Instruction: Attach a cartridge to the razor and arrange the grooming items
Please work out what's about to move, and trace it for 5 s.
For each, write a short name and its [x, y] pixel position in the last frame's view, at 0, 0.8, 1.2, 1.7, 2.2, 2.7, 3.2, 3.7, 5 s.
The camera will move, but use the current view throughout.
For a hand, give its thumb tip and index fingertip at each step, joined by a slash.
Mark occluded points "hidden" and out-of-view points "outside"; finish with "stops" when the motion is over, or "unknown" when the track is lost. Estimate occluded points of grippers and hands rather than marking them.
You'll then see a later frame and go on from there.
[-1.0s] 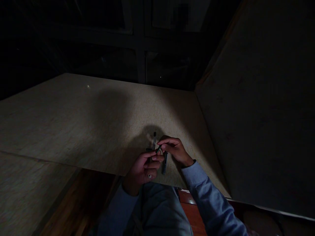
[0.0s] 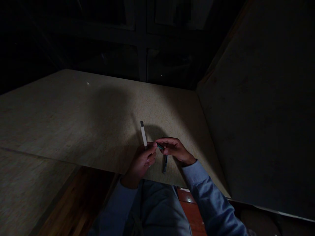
white toothbrush: [145, 142] [145, 146] [150, 151] [154, 155] [153, 155] [150, 153] [153, 155] [153, 156] [129, 147]
dark razor cartridge: [160, 146] [163, 142] [163, 141] [164, 140] [163, 142] [162, 144] [164, 142] [163, 141] [172, 139]
left hand: [159, 145]/[155, 148] [146, 144]/[155, 149] [154, 154]/[155, 156] [156, 159]/[160, 155] [154, 158]/[157, 152] [151, 156]/[153, 152] [153, 158]/[155, 154] [154, 160]/[157, 157] [131, 150]/[134, 146]
right hand: [162, 153]/[156, 141] [163, 150]/[159, 138] [163, 148]/[160, 137] [165, 146]/[162, 136] [162, 151]/[160, 139] [162, 152]/[161, 141] [165, 149]/[161, 138] [165, 148]/[162, 137] [171, 142]/[173, 136]

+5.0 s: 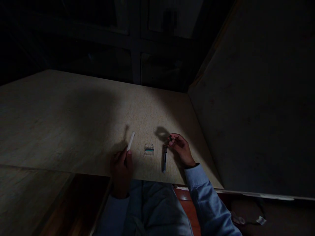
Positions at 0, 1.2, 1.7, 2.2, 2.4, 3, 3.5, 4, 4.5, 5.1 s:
dark razor cartridge: [170, 139] [200, 165] [209, 167] [204, 162] [205, 161] hidden hidden [208, 162] stops
left hand: [131, 152]/[132, 149] [129, 149]/[130, 147] [154, 163]/[155, 161] [162, 165]/[164, 163] [162, 165]/[163, 163] [162, 166]/[164, 165] [161, 167]/[163, 165] [159, 168]/[163, 167] [146, 156]/[147, 149] [150, 155]/[149, 145]
right hand: [169, 143]/[170, 136] [200, 173]/[201, 162] [208, 171]/[208, 161] [204, 167]/[197, 157] [206, 165]/[199, 158] [208, 166]/[202, 161] [210, 168]/[206, 161] [180, 164]/[174, 160] [165, 156]/[162, 152] [155, 152]/[151, 149]

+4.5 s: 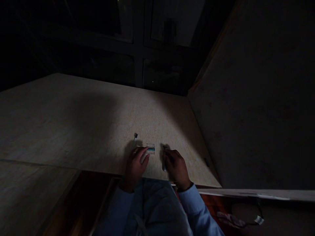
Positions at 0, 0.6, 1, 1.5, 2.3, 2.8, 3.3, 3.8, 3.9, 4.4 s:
razor handle: [164, 157] [164, 157] [164, 157] [164, 157] [164, 157] [164, 157] [164, 154] [164, 162] [164, 164] [157, 167]
razor cartridge with green strip: [151, 149] [151, 149] [150, 151] [151, 150] [177, 150] [176, 150] [176, 149] [177, 148] [175, 150] [170, 161]
left hand: [148, 154]/[149, 149] [152, 154]/[150, 144] [151, 153]/[150, 145] [151, 154]/[151, 145] [151, 154]/[151, 143] [158, 155]/[159, 149] [168, 154]/[166, 147] [168, 156]/[168, 153] [168, 157]/[167, 155] [163, 158]/[162, 158]
right hand: [166, 155]/[163, 151] [157, 151]/[152, 149] [151, 149]/[148, 150] [154, 149]/[150, 150] [177, 151]/[177, 152] [177, 152]/[176, 153] [178, 151]/[176, 147] [178, 151]/[175, 147] [178, 152]/[175, 150] [170, 163]/[170, 159]

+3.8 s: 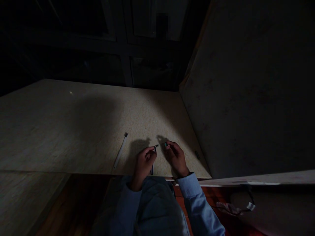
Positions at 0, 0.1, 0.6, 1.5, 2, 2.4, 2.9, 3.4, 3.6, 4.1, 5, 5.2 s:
razor handle: [153, 159] [152, 161] [144, 165] [137, 169] [135, 171] [138, 171] [138, 168] [141, 171] [141, 172] [141, 171] [141, 173] [141, 174]
razor cartridge with green strip: [166, 144] [164, 146] [157, 158] [146, 157] [142, 159] [151, 157] [152, 161] [156, 165] [156, 166] [155, 168] stops
left hand: [156, 152]/[156, 150] [155, 153]/[155, 152] [148, 155]/[149, 155] [145, 160]/[147, 165] [141, 160]/[144, 161] [142, 159]/[148, 164] [147, 163]/[151, 161] [149, 168]/[152, 164] [148, 170]/[152, 166] [146, 167]/[147, 172] [149, 173]/[153, 175] [149, 172]/[153, 173]
right hand: [167, 147]/[165, 143] [166, 148]/[164, 146] [157, 160]/[157, 155] [141, 172]/[147, 151] [138, 170]/[142, 153] [148, 165]/[151, 151] [150, 169]/[152, 154] [155, 174]/[155, 156] [155, 176]/[155, 158] [154, 178]/[155, 160] stops

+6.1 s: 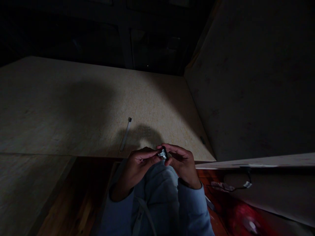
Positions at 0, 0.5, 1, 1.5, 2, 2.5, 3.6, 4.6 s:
razor handle: [152, 157] [154, 154] [158, 153] [174, 149] [190, 139] [192, 135] stops
razor cartridge with green strip: [166, 153] [168, 150] [173, 147] [181, 136] [190, 129] stops
left hand: [161, 157]/[164, 152] [162, 152]/[165, 149] [167, 152]/[169, 149] [178, 149]/[176, 147] [192, 141]/[194, 141] [191, 136]/[191, 137] [175, 141]/[175, 147] [125, 137]/[121, 133]
right hand: [163, 161]/[162, 146] [168, 158]/[166, 143] [175, 153]/[171, 141] [185, 144]/[183, 136] [195, 137]/[191, 137] [197, 132]/[190, 135] [204, 145]/[201, 140] [165, 142]/[167, 134]

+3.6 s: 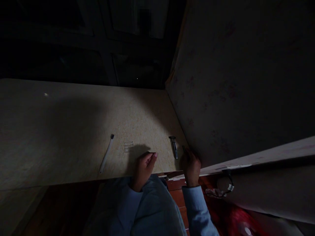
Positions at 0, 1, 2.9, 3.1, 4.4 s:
white toothbrush: [106, 154] [105, 154] [106, 157] [109, 157] [168, 151]
clear plastic cartridge case: [129, 147] [129, 147] [183, 156] [183, 155] [183, 153]
left hand: [156, 154]/[158, 160] [106, 157]/[103, 152] [109, 156]/[107, 156] [110, 159]/[110, 159] unknown
right hand: [186, 155]/[184, 149] [146, 157]/[149, 148] [183, 156]/[186, 155] [185, 159]/[186, 156] [170, 162]/[166, 156]

